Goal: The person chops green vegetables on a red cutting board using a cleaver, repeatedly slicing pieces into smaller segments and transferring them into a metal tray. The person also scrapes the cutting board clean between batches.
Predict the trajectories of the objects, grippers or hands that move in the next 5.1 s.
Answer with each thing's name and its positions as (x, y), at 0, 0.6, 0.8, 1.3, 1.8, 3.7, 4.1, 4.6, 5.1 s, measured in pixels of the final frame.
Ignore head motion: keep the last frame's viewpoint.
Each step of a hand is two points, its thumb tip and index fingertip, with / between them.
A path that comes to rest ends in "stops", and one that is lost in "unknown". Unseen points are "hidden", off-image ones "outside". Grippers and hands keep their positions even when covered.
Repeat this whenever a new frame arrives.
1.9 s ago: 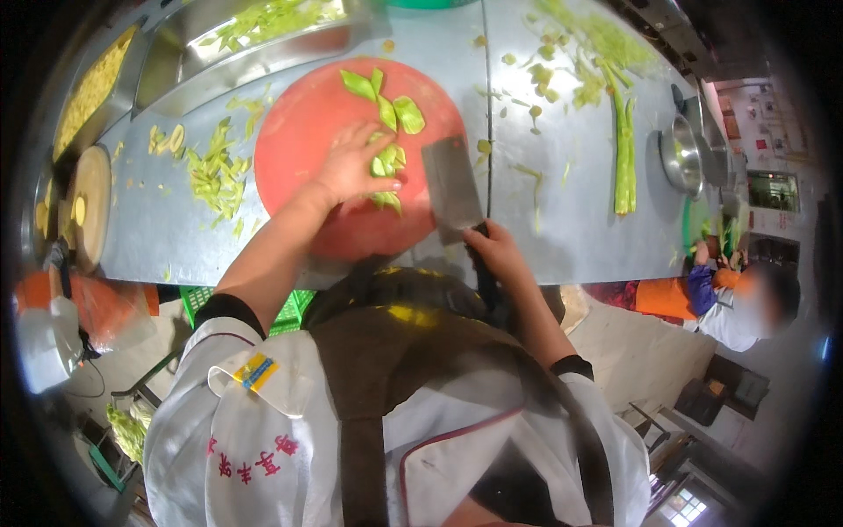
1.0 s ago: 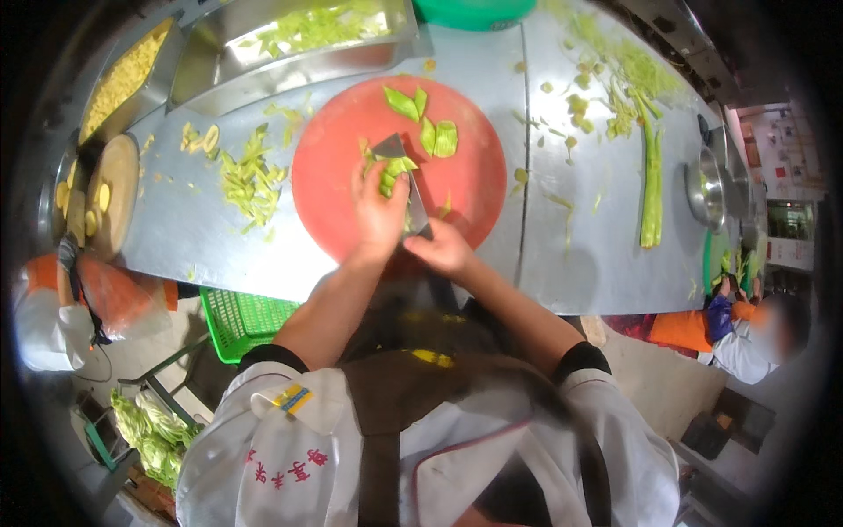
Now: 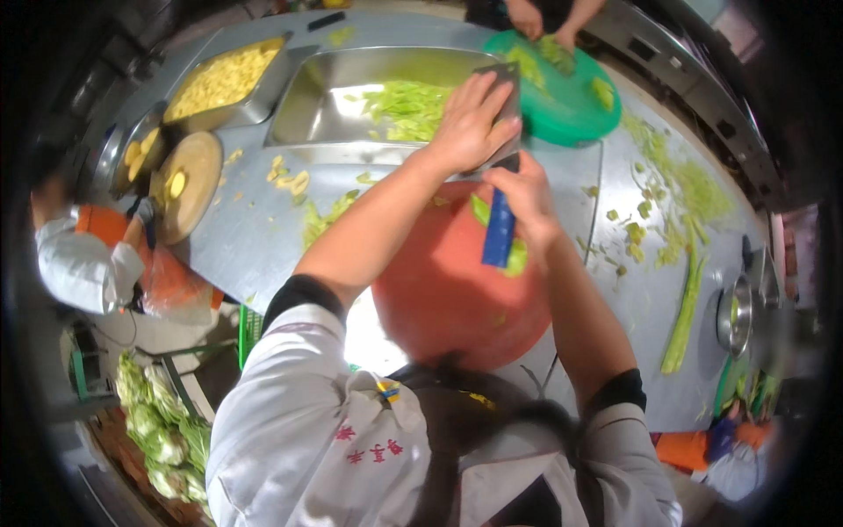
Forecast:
cleaver with blue handle: (501, 134) (491, 171) (504, 206) (567, 300) (546, 327) (502, 309) (493, 309) (485, 304) (487, 304)
bunch of green vegetable slices: (454, 112) (422, 112) stops
thick green vegetable chunk: (515, 258) (515, 258) (515, 258) (515, 258) (517, 257) (480, 312) stops
left hand: (514, 118)/(501, 82) (416, 138)/(485, 119) (426, 158)/(486, 142) (402, 21)/(419, 25) (509, 276)/(528, 252) (465, 311)/(474, 304) stops
right hand: (487, 171)/(491, 164) (515, 216)/(504, 212) (527, 254)/(516, 217) (569, 352)/(563, 341) (544, 361)/(543, 360) (509, 349)/(521, 340) (504, 354)/(517, 350) (495, 347)/(509, 344) (498, 351)/(512, 346)

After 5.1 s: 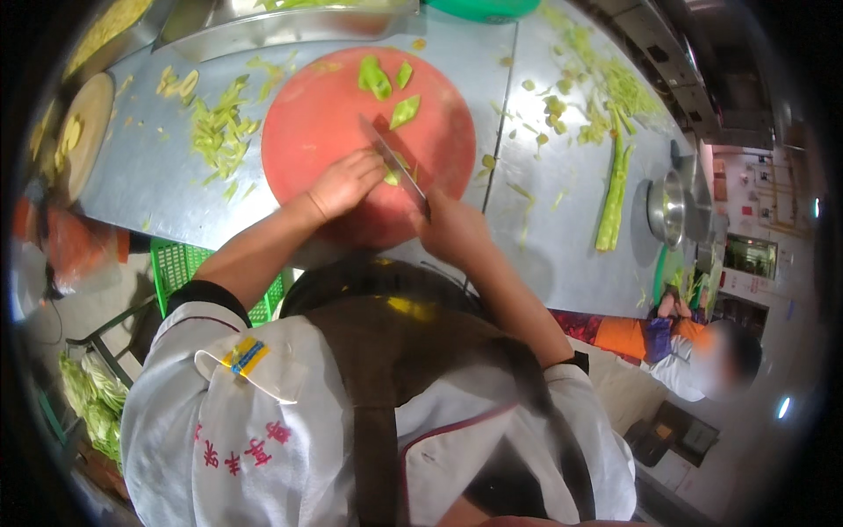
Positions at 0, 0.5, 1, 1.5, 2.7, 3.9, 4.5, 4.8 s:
cleaver with blue handle: (398, 166) (397, 172) (392, 172) (386, 161) (391, 179) (390, 179) (380, 167) (378, 168)
long green vegetable chunk: (378, 80) (378, 80) (378, 80) (378, 80) (374, 77) (367, 169) stops
left hand: (368, 181)/(383, 168) (370, 179)/(382, 171) (369, 175)/(379, 167) (372, 173)/(377, 165) (367, 77)/(377, 58) (349, 177)/(362, 166) stops
right hand: (417, 217)/(431, 212) (410, 219)/(424, 212) (407, 220)/(421, 212) (398, 207)/(412, 200) (412, 225)/(422, 220) (411, 224)/(426, 216) (395, 212)/(409, 205) (396, 214)/(409, 206)

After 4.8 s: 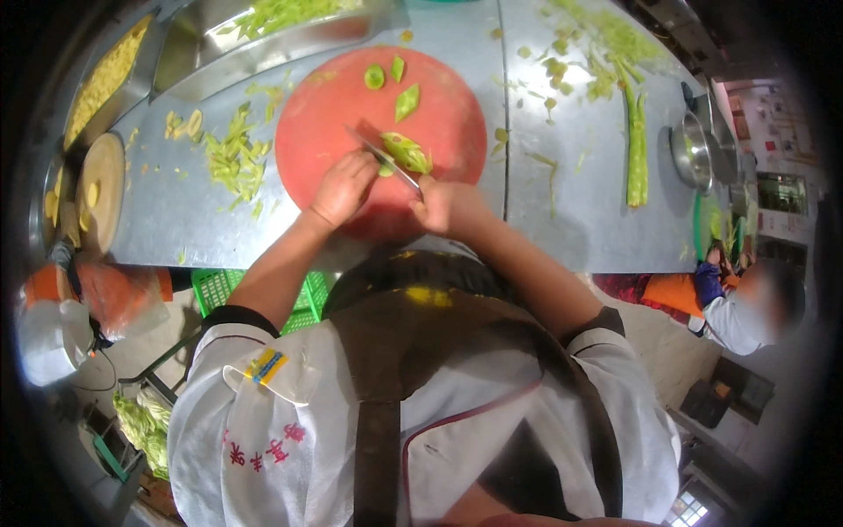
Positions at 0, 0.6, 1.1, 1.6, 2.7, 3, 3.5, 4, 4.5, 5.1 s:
cleaver with blue handle: (391, 162) (394, 169) (385, 159) (391, 162) (421, 188) (408, 173) (402, 153) (401, 160) (390, 154) (387, 156)
rounded green vegetable chunk: (374, 76) (374, 76) (374, 76) (374, 76) (380, 76) (354, 88) (384, 157) (387, 164) stops
left hand: (368, 176)/(378, 164) (368, 177)/(376, 166) (369, 175)/(375, 166) (369, 177)/(375, 166) (380, 87)/(388, 64) (359, 101)/(358, 77) (386, 172)/(381, 147) (376, 171)/(384, 158) (373, 172)/(381, 159) (370, 172)/(377, 161)
right hand: (418, 203)/(430, 193) (421, 209)/(436, 202) (408, 198)/(426, 190) (412, 201)/(428, 191) (455, 236)/(460, 222) (435, 215)/(446, 208) (427, 195)/(437, 183) (428, 199)/(437, 189) (417, 191)/(430, 187) (414, 195)/(429, 187)

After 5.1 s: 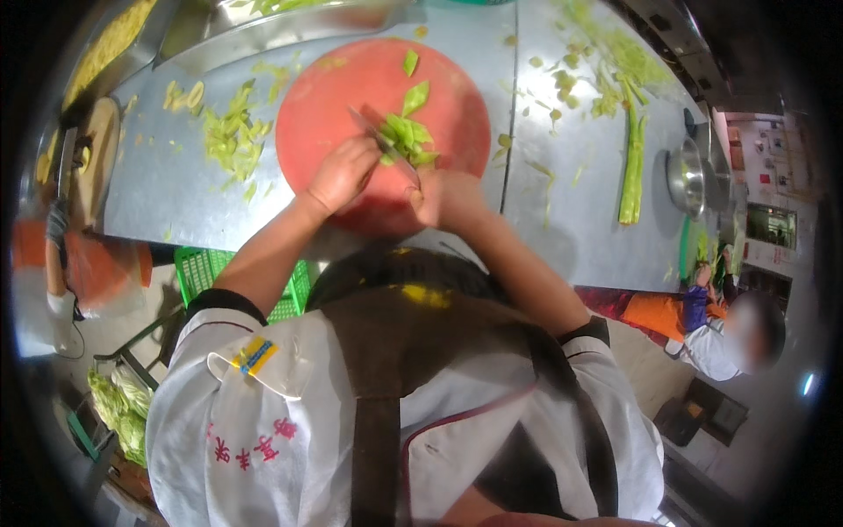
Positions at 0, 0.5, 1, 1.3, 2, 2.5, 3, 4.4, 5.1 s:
cleaver with blue handle: (390, 149) (388, 152) (390, 147) (388, 146) (417, 141) (372, 174) (378, 152) (387, 158) (376, 156)
small green vegetable wedge: (410, 62) (410, 62) (410, 62) (410, 62) (410, 62) (388, 53) (333, 111) (381, 162) (377, 157)
left hand: (370, 163)/(379, 152) (371, 162)/(378, 154) (370, 162)/(375, 153) (370, 161)/(374, 153) (362, 148)/(365, 141) (393, 58)/(393, 57) (327, 120)/(329, 109) (365, 171)/(372, 160) (364, 169)/(369, 160)
right hand: (413, 191)/(428, 185) (409, 196)/(423, 190) (410, 193)/(427, 186) (408, 190)/(425, 182) (429, 194)/(440, 186) (397, 220)/(400, 210) (398, 194)/(409, 192) (414, 198)/(421, 190) (406, 199)/(415, 193)

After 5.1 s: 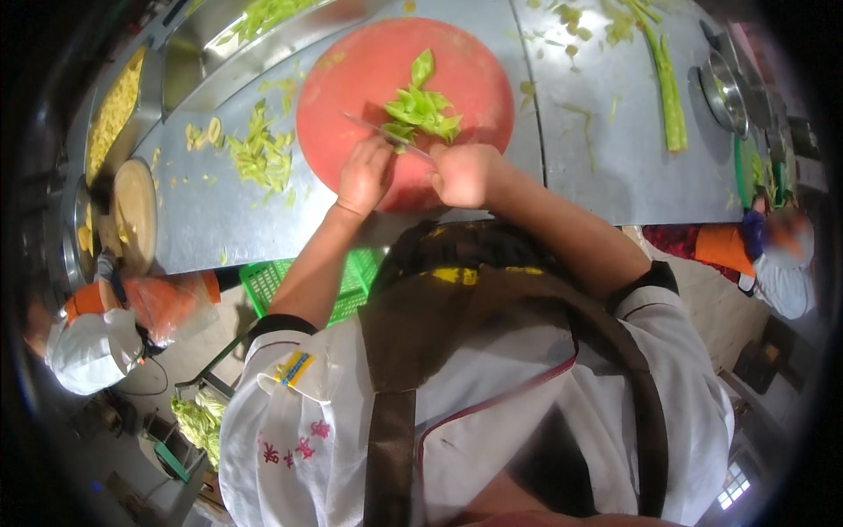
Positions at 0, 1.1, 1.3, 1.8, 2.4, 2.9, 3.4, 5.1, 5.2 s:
cleaver with blue handle: (396, 141) (394, 141) (406, 139) (482, 157) (453, 162) (419, 120) (415, 121) (408, 139) (409, 141)
diamond-shaped green vegetable chunk: (421, 67) (421, 67) (421, 67) (433, 59) (383, 89) (339, 113) (382, 121) (400, 150) (402, 151)
pile of thin green vegetable slices: (421, 115) (421, 115) (421, 115) (421, 115) (421, 115) (432, 94) (424, 106) stops
left hand: (391, 156)/(393, 146) (390, 154)/(390, 149) (387, 154)/(388, 148) (434, 70)/(425, 63) (387, 77)/(384, 71) (341, 97)/(331, 89) (377, 135)/(379, 116) (392, 160)/(399, 148) (393, 158)/(399, 147)
right hand: (438, 175)/(446, 167) (427, 176)/(440, 167) (440, 174)/(449, 164) (517, 206)/(522, 193) (496, 203)/(501, 193) (448, 152)/(456, 146) (448, 149)/(457, 144) (446, 175)/(458, 160) (445, 174)/(455, 159)

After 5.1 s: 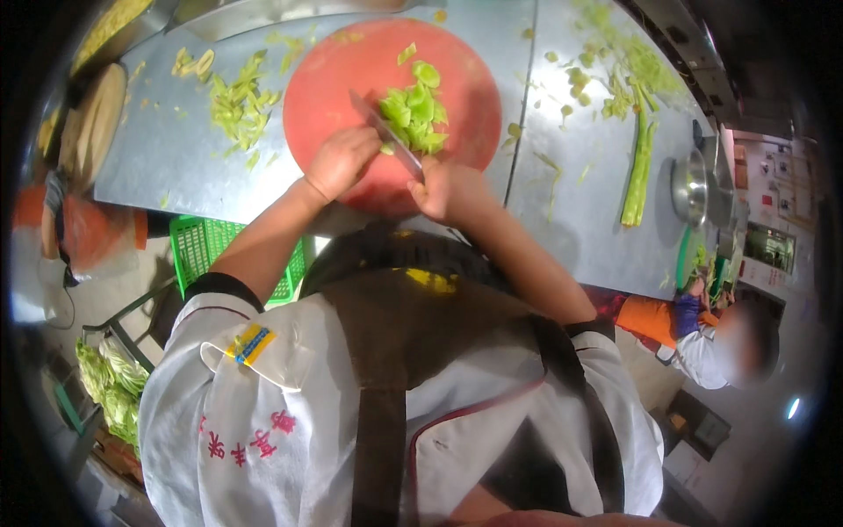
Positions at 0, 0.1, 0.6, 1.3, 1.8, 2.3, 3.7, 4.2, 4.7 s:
cleaver with blue handle: (391, 140) (391, 142) (387, 142) (391, 146) (399, 147) (429, 134) (403, 122) (392, 139) (392, 142)
oval green vegetable piece: (425, 74) (425, 74) (425, 74) (425, 74) (425, 74) (425, 74) (384, 140) stops
left hand: (367, 154)/(378, 145) (369, 153)/(379, 144) (369, 156)/(376, 148) (368, 145)/(374, 140) (367, 148)/(372, 142) (364, 89)/(368, 81) (371, 150)/(379, 139) stops
right hand: (415, 185)/(430, 175) (415, 184)/(428, 173) (408, 186)/(421, 171) (413, 188)/(423, 180) (422, 196)/(431, 186) (442, 192)/(451, 186) (424, 171)/(431, 162) (421, 185)/(419, 176) (413, 186)/(420, 179)

